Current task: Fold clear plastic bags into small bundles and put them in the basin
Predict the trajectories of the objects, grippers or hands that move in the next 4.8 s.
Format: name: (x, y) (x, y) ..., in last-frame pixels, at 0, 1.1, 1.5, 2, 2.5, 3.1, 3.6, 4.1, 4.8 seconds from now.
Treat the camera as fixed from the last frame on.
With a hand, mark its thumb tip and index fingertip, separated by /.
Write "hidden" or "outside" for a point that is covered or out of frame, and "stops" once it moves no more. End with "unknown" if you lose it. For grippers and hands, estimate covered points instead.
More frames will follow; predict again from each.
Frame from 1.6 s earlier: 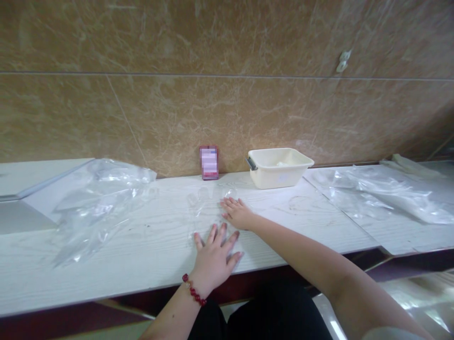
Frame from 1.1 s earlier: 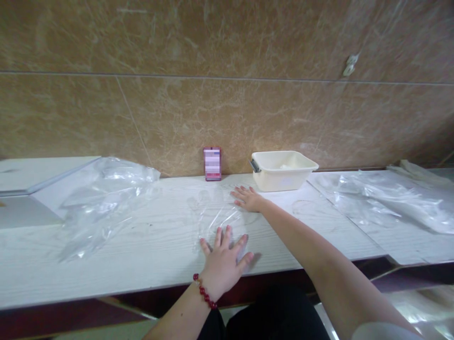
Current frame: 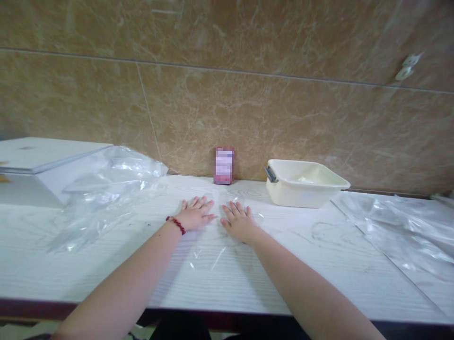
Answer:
left hand: (214, 215)/(212, 202) (196, 193)/(197, 195) (203, 213)/(200, 200) (203, 215)/(204, 200) (204, 217)/(205, 207) (198, 212)/(200, 209) (201, 212)/(205, 206) (204, 212)/(206, 206) (203, 217)/(207, 209)
right hand: (222, 219)/(224, 206) (199, 255)/(195, 234) (202, 248)/(198, 233) (214, 206)/(216, 196) (216, 210)/(213, 195) (226, 211)/(219, 212) (223, 214)/(217, 214) (223, 214)/(216, 215) (228, 214)/(221, 215)

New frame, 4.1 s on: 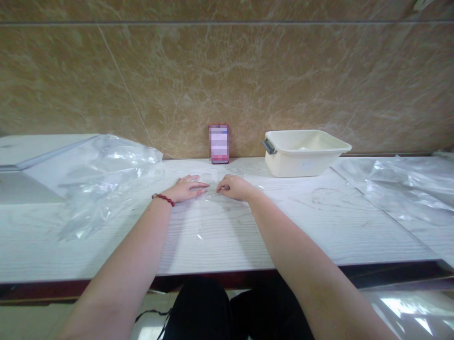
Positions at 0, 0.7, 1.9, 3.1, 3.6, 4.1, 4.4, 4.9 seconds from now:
clear plastic bag: (221, 203) (221, 203) (222, 200) (231, 197) (232, 200) stops
left hand: (204, 191)/(206, 186) (204, 195)/(207, 189) (200, 189)/(203, 182) (234, 181)/(236, 179) (237, 188)/(236, 190) (234, 193)/(232, 191) (232, 196)/(230, 191) (230, 199)/(234, 195)
right hand: (223, 190)/(217, 192) (228, 190)/(222, 192) (250, 175)/(246, 173) (244, 187)/(243, 179) (236, 191)/(236, 186) (250, 200)/(244, 193) (251, 207)/(243, 194) (255, 211)/(243, 195)

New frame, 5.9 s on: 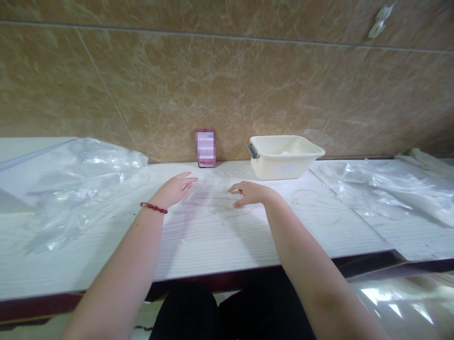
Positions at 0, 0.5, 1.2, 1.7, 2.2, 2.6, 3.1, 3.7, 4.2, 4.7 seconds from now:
clear plastic bag: (214, 205) (208, 209) (201, 199) (208, 188) (210, 188) (206, 189) (206, 189) (204, 188) (205, 188) (212, 187)
left hand: (192, 184)/(197, 180) (187, 183)/(192, 182) (192, 180)/(199, 184) (195, 183)/(198, 181) (196, 179)/(195, 173) (184, 176)/(180, 169) (190, 176)/(185, 168) (188, 176)/(188, 172) (213, 195)/(213, 187) (219, 197)/(214, 187)
right hand: (235, 208)/(229, 193) (226, 241)/(227, 230) (224, 208)/(221, 208) (217, 167)/(218, 170) (225, 183)/(225, 175) (226, 182)/(226, 173) (225, 182)/(220, 176) (222, 183)/(219, 176) (222, 182)/(221, 174) (232, 169)/(228, 167)

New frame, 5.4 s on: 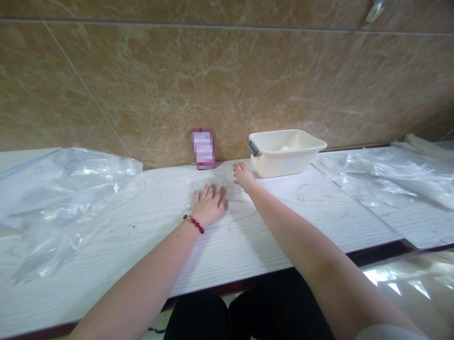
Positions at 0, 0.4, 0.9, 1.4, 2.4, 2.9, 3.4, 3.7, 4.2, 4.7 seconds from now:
left hand: (225, 200)/(223, 188) (225, 200)/(226, 189) (225, 201)/(227, 192) (214, 193)/(215, 184) (207, 192)/(202, 183) (216, 195)/(213, 184) unknown

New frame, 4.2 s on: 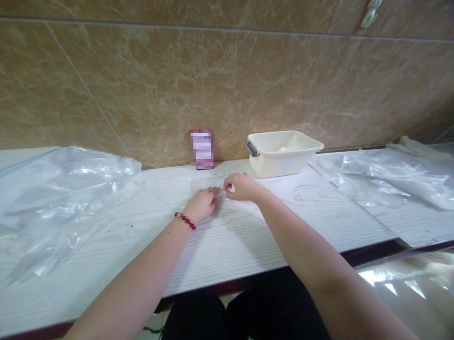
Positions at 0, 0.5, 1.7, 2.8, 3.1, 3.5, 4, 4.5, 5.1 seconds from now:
clear plastic bag: (218, 190) (221, 189) (214, 195) (215, 191) (216, 190) (214, 190) (213, 181) stops
left hand: (219, 200)/(223, 191) (207, 183)/(214, 180) (201, 183)/(208, 178) (205, 185)/(206, 176) (204, 188)/(208, 181) (201, 181)/(204, 171) (201, 180)/(205, 176) (204, 179)/(202, 176) (212, 187)/(208, 177)
right hand: (228, 192)/(227, 190) (245, 161)/(226, 175) (221, 187)/(221, 183) (225, 181)/(229, 181) (227, 182)/(231, 181) (232, 181)/(231, 182) (224, 176)/(223, 173) (223, 181)/(225, 168) (224, 178)/(227, 166)

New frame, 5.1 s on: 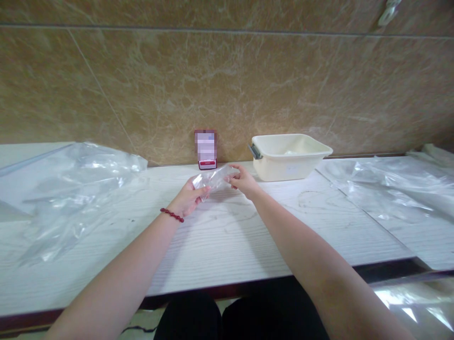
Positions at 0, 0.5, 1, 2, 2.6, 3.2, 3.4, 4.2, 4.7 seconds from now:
left hand: (211, 188)/(209, 177) (209, 186)/(200, 169) (205, 185)/(200, 171) (201, 181)/(202, 178) (197, 177)/(196, 174) stops
right hand: (225, 179)/(229, 167) (226, 182)/(226, 170) (227, 179)/(229, 168) (229, 170)/(224, 177) (223, 187)/(226, 180) (222, 184)/(221, 179) (221, 185)/(221, 184) (227, 176)/(230, 174) (227, 185)/(220, 174)

